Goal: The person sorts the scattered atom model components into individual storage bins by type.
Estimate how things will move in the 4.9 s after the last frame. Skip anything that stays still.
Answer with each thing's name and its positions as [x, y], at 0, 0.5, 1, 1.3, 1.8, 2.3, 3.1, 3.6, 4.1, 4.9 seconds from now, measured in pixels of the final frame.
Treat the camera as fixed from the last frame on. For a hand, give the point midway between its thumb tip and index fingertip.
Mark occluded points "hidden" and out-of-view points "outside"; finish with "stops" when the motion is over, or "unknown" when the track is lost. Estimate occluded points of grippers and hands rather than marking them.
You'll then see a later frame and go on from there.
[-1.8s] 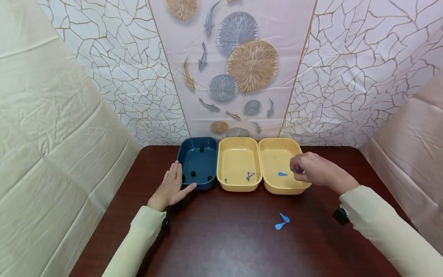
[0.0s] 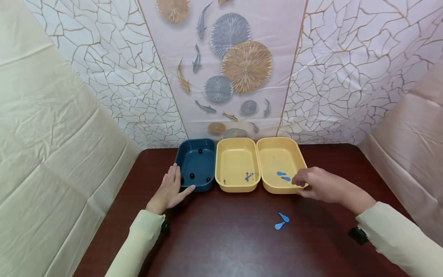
blue teardrop-shaped model piece: [284, 218] [284, 218] [284, 218] [284, 217] [284, 217] [290, 206] [289, 183] [282, 175] [280, 174] [276, 185]
right hand: [299, 189] [294, 210] [291, 220] [289, 219] [291, 218] [296, 207] [297, 185] [289, 176] [287, 175] [287, 182]

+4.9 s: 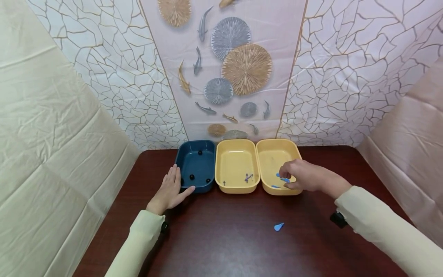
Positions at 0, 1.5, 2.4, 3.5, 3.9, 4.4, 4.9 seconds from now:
blue teardrop-shaped model piece: [279, 226] [279, 226] [277, 226] [279, 196] [280, 182] [278, 168] [278, 169]
right hand: [286, 183] [284, 225] [283, 225] [287, 196] [287, 182] [285, 170] [284, 171]

